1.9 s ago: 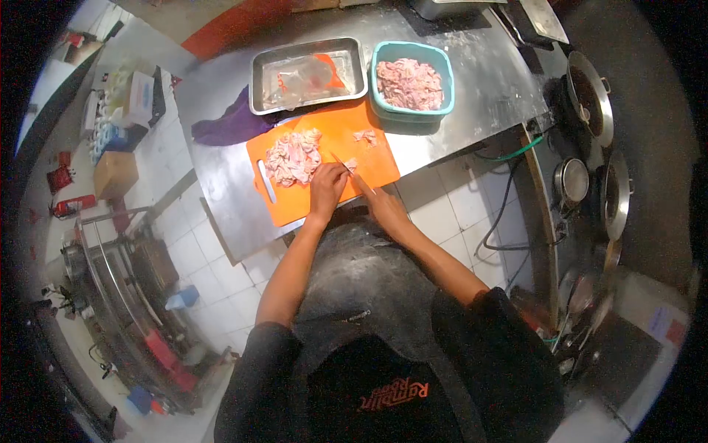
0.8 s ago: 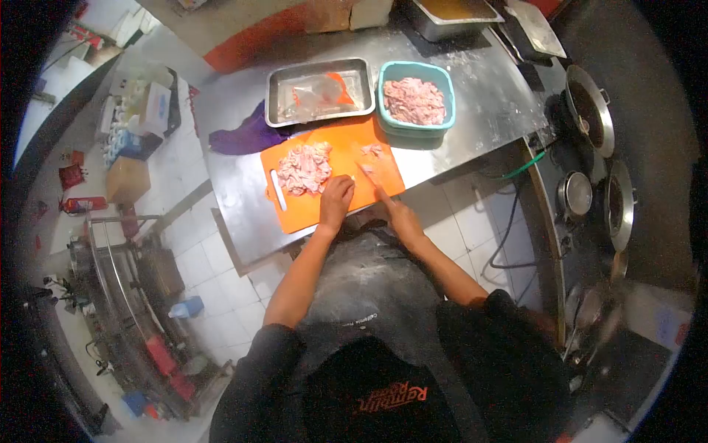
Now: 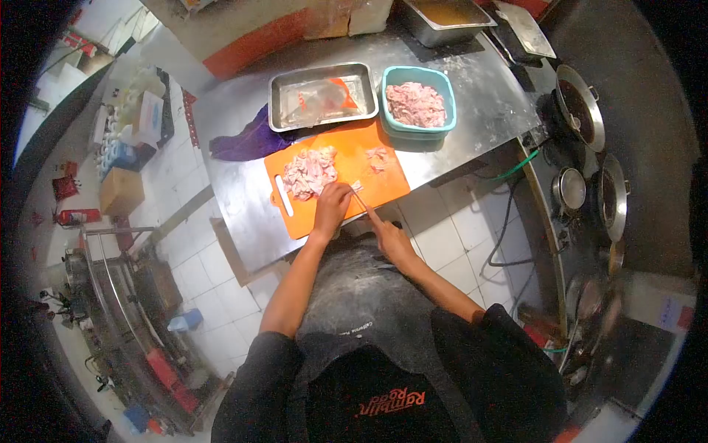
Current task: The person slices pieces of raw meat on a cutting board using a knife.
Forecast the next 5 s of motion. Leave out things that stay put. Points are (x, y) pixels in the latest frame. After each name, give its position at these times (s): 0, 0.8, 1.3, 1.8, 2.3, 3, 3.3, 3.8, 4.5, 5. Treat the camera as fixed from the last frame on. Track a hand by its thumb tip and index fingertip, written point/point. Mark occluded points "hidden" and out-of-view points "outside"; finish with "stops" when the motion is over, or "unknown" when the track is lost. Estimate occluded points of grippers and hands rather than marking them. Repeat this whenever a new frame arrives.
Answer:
kitchen knife with pink handle: (365, 208) (360, 199) (357, 192) (353, 187) (364, 206) (372, 206) (372, 199) (384, 184) (449, 176) (476, 164)
handful of diced raw meat: (377, 158) (377, 158) (377, 158) (377, 158) (377, 158) (377, 158) (377, 158) (377, 158) (373, 170) (434, 87)
left hand: (349, 193)/(349, 190) (353, 195)/(352, 190) (353, 193)/(353, 189) (353, 193)/(353, 189) (353, 193)/(353, 191) (354, 193)/(352, 192) (354, 196)/(352, 195) (349, 205)/(347, 200) (382, 175)/(383, 171) (442, 97)/(443, 84)
right hand: (377, 233)/(370, 204) (372, 226)/(366, 200) (371, 221)/(363, 195) (368, 214)/(360, 189) (380, 233)/(371, 204) (390, 228)/(376, 201) (394, 221)/(377, 195) (404, 206)/(390, 181) (459, 198)/(452, 174) (480, 188)/(483, 165)

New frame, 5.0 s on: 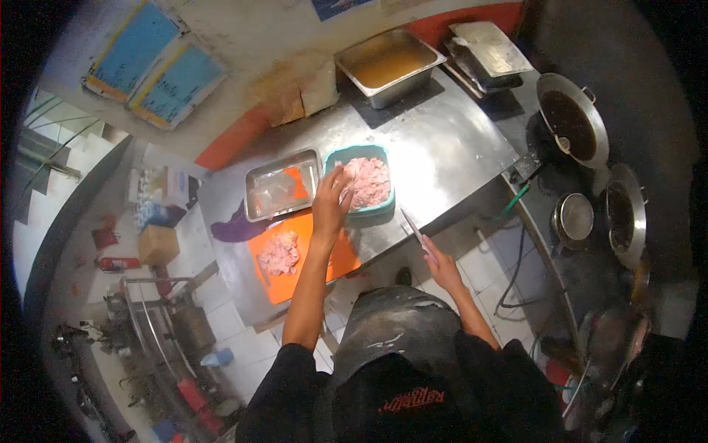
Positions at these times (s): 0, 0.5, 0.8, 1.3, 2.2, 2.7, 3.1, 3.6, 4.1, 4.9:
kitchen knife with pink handle: (418, 235) (432, 245) (423, 239) (412, 241) (340, 245) (345, 254) (339, 255) (341, 259) (344, 257) (335, 271)
left hand: (349, 189)/(348, 176) (333, 234)/(333, 230) (353, 194)/(354, 190) (284, 255)/(282, 250) (286, 263)/(282, 255) (308, 270)/(308, 270) (321, 258)/(318, 253) (328, 250)/(328, 247) (330, 249)/(329, 247) (318, 259)/(318, 256)
right hand: (425, 258)/(425, 235) (438, 268)/(439, 247) (433, 264)/(433, 243) (422, 265)/(422, 243) (356, 268)/(348, 245) (364, 270)/(351, 250) (359, 276)/(345, 254) (360, 280)/(343, 255) (364, 276)/(345, 254) (354, 294)/(339, 269)

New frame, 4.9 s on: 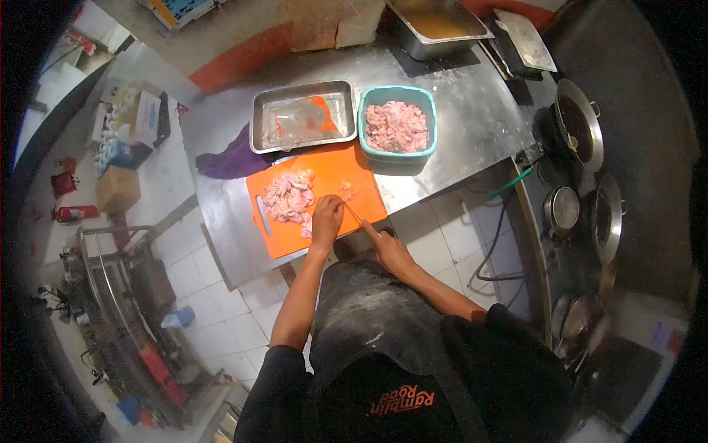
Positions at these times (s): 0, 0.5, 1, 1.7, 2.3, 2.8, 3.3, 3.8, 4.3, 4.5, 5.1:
kitchen knife with pink handle: (361, 220) (355, 215) (356, 217) (346, 226) (368, 207) (365, 220) (361, 223) (358, 219) (365, 226) (355, 231) (354, 231)
left hand: (342, 205)/(341, 201) (342, 206)/(341, 203) (327, 216)/(325, 211) (331, 214)/(329, 213) (331, 220)/(326, 216) (340, 220)/(339, 210) (345, 215)/(344, 208) (346, 213)/(345, 210) (340, 222)/(337, 214) stops
right hand: (379, 248)/(367, 218) (374, 244)/(360, 215) (369, 238)/(362, 210) (361, 252)/(349, 223) (378, 234)/(373, 206) (380, 248)/(372, 221) (377, 250)/(366, 222) (374, 245)/(363, 218) (383, 258)/(372, 228) (372, 256)/(360, 229) (373, 256)/(357, 229)

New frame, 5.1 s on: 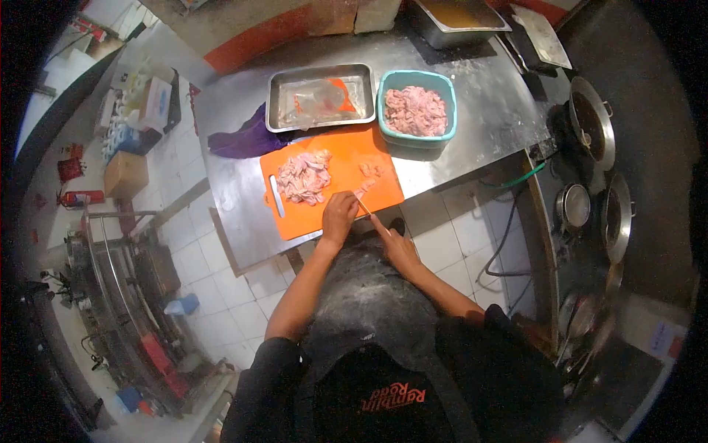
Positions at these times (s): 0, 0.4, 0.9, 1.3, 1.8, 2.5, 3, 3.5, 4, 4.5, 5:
kitchen knife with pink handle: (370, 214) (367, 210) (379, 191) (389, 195) (378, 199) (375, 213) (368, 200) (377, 211) (362, 222) (360, 217) (357, 208)
strip of raw meat: hidden hidden (344, 202) (346, 193) (351, 202) (366, 200) (365, 198) (360, 200) (354, 206) stops
left hand: (356, 203)/(355, 199) (355, 203)/(353, 199) (343, 205)/(340, 201) (351, 195)/(349, 191) (331, 216)/(328, 213) (365, 208)/(364, 201) (365, 203)/(365, 198) (362, 209)/(360, 200) (352, 214)/(350, 208) stops
right hand: (388, 240)/(373, 212) (380, 234)/(369, 206) (392, 222)/(384, 196) (395, 219)/(395, 192) (388, 229)/(387, 202) (387, 242)/(383, 214) (378, 232)/(375, 203) (388, 240)/(381, 208) (375, 253)/(370, 223) (370, 244)/(366, 215) (369, 240)/(364, 210)

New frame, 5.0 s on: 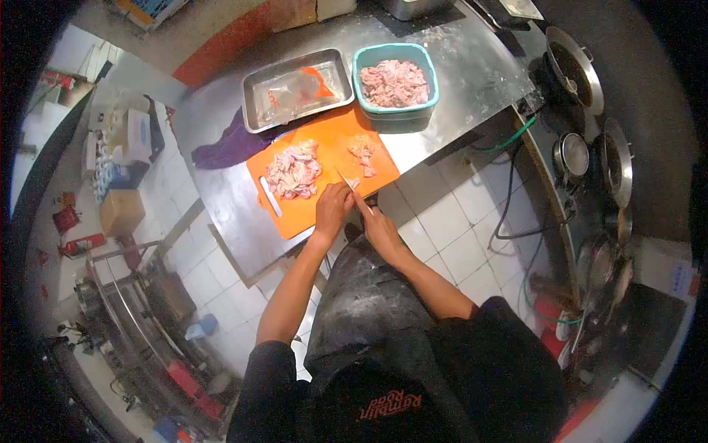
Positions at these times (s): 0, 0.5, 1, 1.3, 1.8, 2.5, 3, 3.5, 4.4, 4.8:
kitchen knife with pink handle: (353, 192) (372, 211) (355, 214) (340, 195) (344, 201) (402, 148) (432, 159) (446, 136) (437, 139) (451, 135)
strip of raw meat: (348, 186) (348, 190) (341, 197) (339, 196) (339, 197) hidden hidden hidden hidden hidden
handful of diced raw meat: (362, 153) (362, 153) (362, 153) (362, 153) (362, 153) (368, 162) (374, 140) (373, 138) hidden hidden
left hand: (352, 197)/(350, 190) (344, 196)/(343, 190) (340, 204)/(338, 198) (341, 205)/(341, 199) (342, 204)/(340, 200) (372, 168)/(373, 136) (389, 150)/(389, 132) (389, 138)/(390, 132) (379, 167)/(375, 159) (363, 89)/(359, 77)
right hand: (372, 223)/(360, 193) (391, 245)/(378, 212) (372, 243)/(361, 213) (358, 224)/(346, 193) (368, 232)/(353, 202) (421, 173)/(412, 147) (450, 176)/(438, 154) (459, 155)/(450, 132) (452, 155)/(440, 133) (465, 155)/(455, 132)

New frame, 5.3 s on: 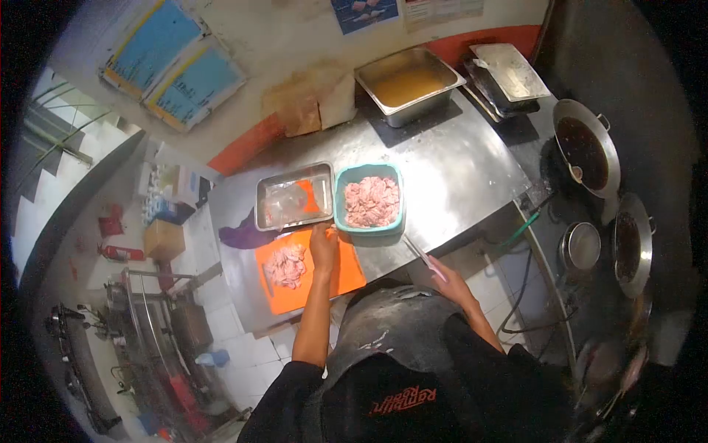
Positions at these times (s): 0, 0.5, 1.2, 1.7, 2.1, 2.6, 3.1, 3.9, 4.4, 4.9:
kitchen knife with pink handle: (423, 255) (422, 254) (412, 253) (361, 258) (352, 255) (351, 259) (343, 264) (338, 259) (346, 263) (362, 272)
strip of raw meat: hidden hidden (296, 231) (318, 258) (323, 258) (328, 261) (326, 259) (326, 264) stops
left hand: (334, 233)/(332, 222) (327, 210)/(324, 205) (290, 242)/(285, 241) (324, 260)/(317, 256) (326, 261)/(321, 255) (326, 280)/(320, 271) (330, 264)/(327, 259) (335, 260)/(332, 258) (336, 260)/(334, 260) (334, 266)/(332, 263)
right hand: (432, 276)/(428, 254) (434, 273)/(430, 253) (426, 272)/(420, 253) (383, 274)/(368, 256) (371, 271)/(358, 252) (369, 274)/(354, 256) (366, 283)/(347, 263) (362, 276)/(343, 258) (365, 279)/(349, 261) (386, 288)/(367, 270)

